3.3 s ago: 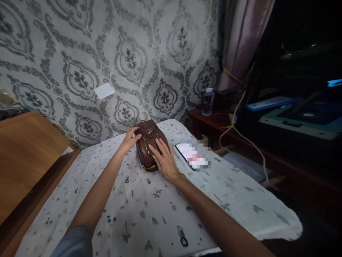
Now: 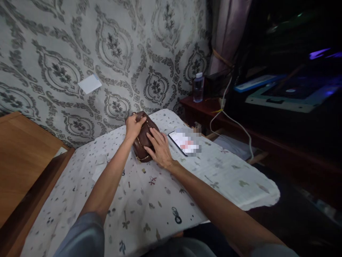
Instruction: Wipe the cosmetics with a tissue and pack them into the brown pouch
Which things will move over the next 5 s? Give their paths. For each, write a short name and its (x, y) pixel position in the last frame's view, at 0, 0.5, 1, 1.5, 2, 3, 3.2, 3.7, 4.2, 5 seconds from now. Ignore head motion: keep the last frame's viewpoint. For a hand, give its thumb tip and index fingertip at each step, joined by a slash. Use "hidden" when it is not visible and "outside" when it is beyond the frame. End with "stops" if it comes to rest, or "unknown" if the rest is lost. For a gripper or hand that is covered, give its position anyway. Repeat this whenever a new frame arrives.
right hand: (146, 146)/(145, 132) (149, 140)/(156, 128) (149, 142)/(148, 131) (149, 142)/(148, 131) (147, 143)/(149, 132) (146, 145)/(149, 132) (146, 145)/(149, 132) (148, 145)/(150, 133) (152, 145)/(151, 136) (150, 146)/(152, 133)

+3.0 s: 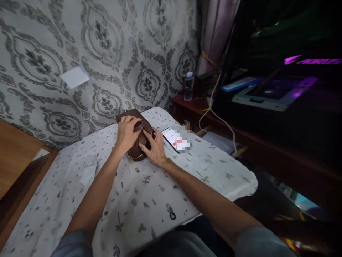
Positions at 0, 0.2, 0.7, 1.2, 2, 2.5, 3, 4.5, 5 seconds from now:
left hand: (138, 127)/(141, 121) (139, 126)/(143, 123) (138, 123)/(139, 124) (138, 123)/(138, 122) (139, 123)/(138, 123) (141, 125)/(140, 125) (127, 127)/(126, 129) (142, 125)/(140, 127) (140, 125)/(139, 125)
right hand: (139, 144)/(142, 130) (139, 144)/(142, 130) (142, 144)/(143, 131) (145, 144)/(145, 135) (144, 144)/(146, 131) (144, 144)/(146, 131) (144, 146)/(137, 143) (147, 140)/(147, 141) (147, 140)/(144, 131)

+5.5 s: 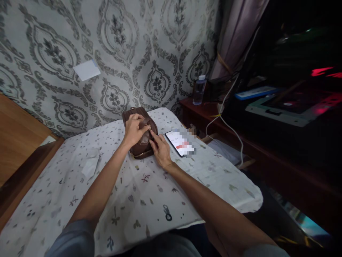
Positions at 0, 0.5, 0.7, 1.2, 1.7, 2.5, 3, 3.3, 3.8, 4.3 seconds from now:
left hand: (148, 126)/(146, 126) (148, 126)/(147, 126) (148, 126)/(146, 127) (148, 127)/(147, 127) (148, 126)/(147, 127) (150, 130)/(149, 131) (133, 129)/(136, 128) (132, 128)/(131, 130) stops
right hand: (151, 140)/(149, 130) (150, 140)/(150, 132) (151, 140)/(149, 132) (151, 140)/(146, 133) (151, 140)/(147, 132) (150, 140)/(147, 133) (151, 140)/(147, 132) (148, 144)/(144, 135) (133, 148)/(130, 137) (135, 147)/(132, 136)

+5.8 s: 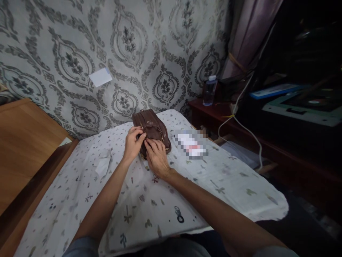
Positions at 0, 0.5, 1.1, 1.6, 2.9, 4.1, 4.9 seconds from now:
left hand: (145, 133)/(144, 135) (144, 134)/(143, 136) (145, 137)/(145, 139) (142, 135)/(142, 137) (145, 140)/(145, 143) (146, 143)/(146, 145) (146, 145)/(146, 147)
right hand: (148, 151)/(143, 141) (149, 152)/(144, 142) (148, 152)/(142, 142) (149, 152)/(142, 144) (149, 152)/(144, 149) (151, 152)/(145, 152) (155, 156)/(148, 157)

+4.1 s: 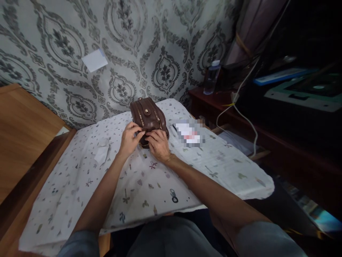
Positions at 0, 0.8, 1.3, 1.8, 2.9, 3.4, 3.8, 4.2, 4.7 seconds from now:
left hand: (144, 131)/(144, 133) (144, 133)/(144, 135) (146, 136)/(147, 137) (153, 129)/(154, 120) (157, 120)/(156, 122) (158, 122)/(156, 124) (159, 122)/(157, 125) (159, 125)/(158, 127) (160, 126)/(158, 127)
right hand: (149, 140)/(143, 141) (153, 144)/(147, 144) (154, 144)/(145, 145) (164, 136)/(158, 127) (159, 137)/(155, 126) (160, 138)/(155, 126) (160, 139)/(156, 126) (161, 139)/(155, 128) (161, 140)/(153, 132)

